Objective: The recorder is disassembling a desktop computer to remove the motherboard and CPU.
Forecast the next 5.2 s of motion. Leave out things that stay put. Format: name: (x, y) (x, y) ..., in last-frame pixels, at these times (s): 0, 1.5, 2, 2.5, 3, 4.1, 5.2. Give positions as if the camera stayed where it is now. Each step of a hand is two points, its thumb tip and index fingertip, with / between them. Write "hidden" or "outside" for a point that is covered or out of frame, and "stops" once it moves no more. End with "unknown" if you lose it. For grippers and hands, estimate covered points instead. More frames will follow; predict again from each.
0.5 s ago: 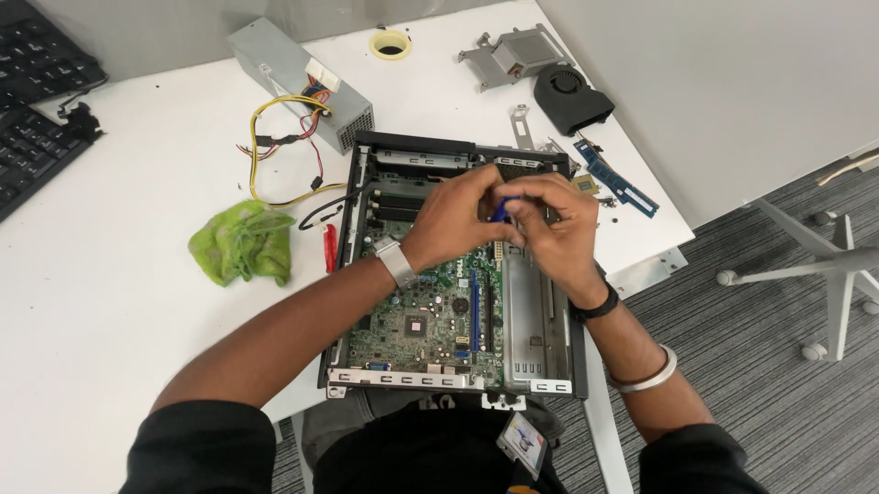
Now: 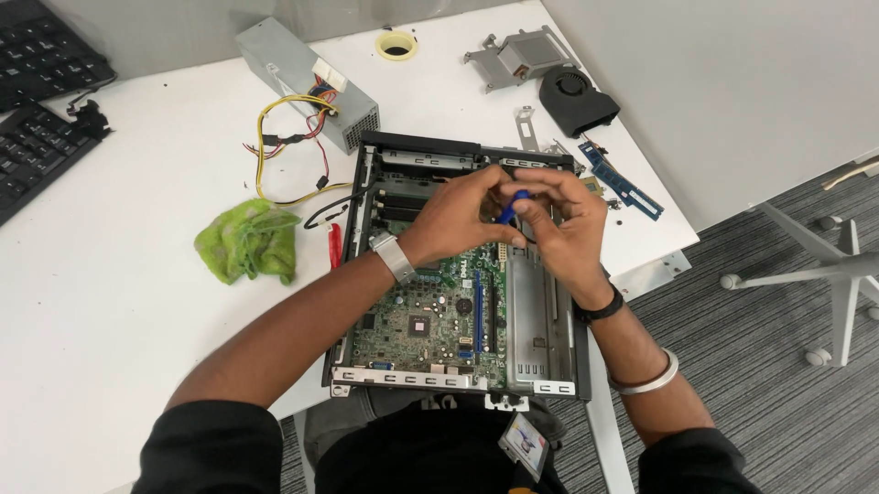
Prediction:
blue-handled screwdriver: (511, 209) (677, 236) (786, 290) (677, 253) (670, 282) (594, 280) (614, 195)
green motherboard: (431, 295) (431, 295) (431, 295) (431, 295) (431, 295) (438, 290) (457, 270)
gray and black ribbon cable bundle: hidden (538, 256) (538, 256) (538, 256) (538, 256) (538, 248) (577, 210)
left hand: (524, 241)/(505, 201) (479, 243)/(466, 249) (573, 208)/(549, 208) (608, 217)/(617, 211) (487, 226)/(451, 206) (460, 228)/(436, 208) (485, 211)/(467, 169)
right hand: (515, 201)/(516, 179) (747, 229)/(733, 212) (869, 277)/(835, 253) (635, 248)/(674, 232) (633, 253)/(641, 248) (571, 281)/(574, 248) (598, 208)/(584, 168)

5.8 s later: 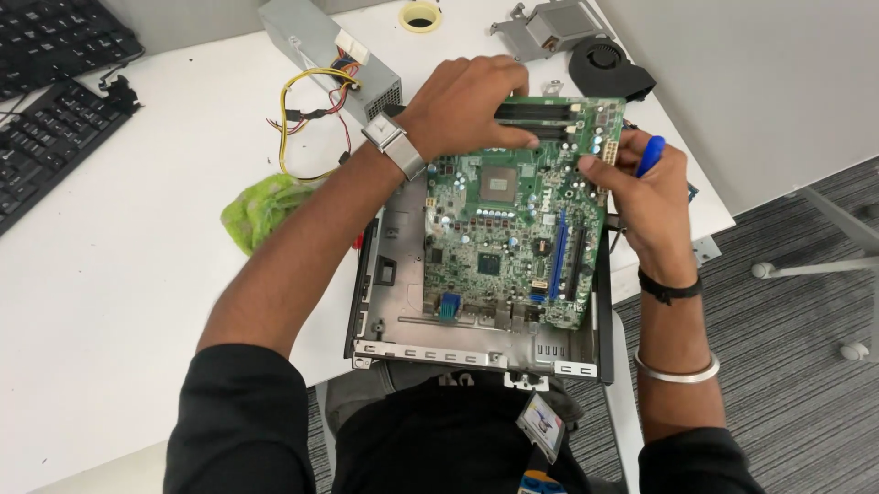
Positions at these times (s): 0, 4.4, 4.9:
open desktop computer case: (481, 261) (431, 248) (207, 322)
gray and black ribbon cable bundle: hidden (549, 244) (341, 279)
left hand: (530, 144)/(510, 99) (314, 181)/(300, 180) unknown

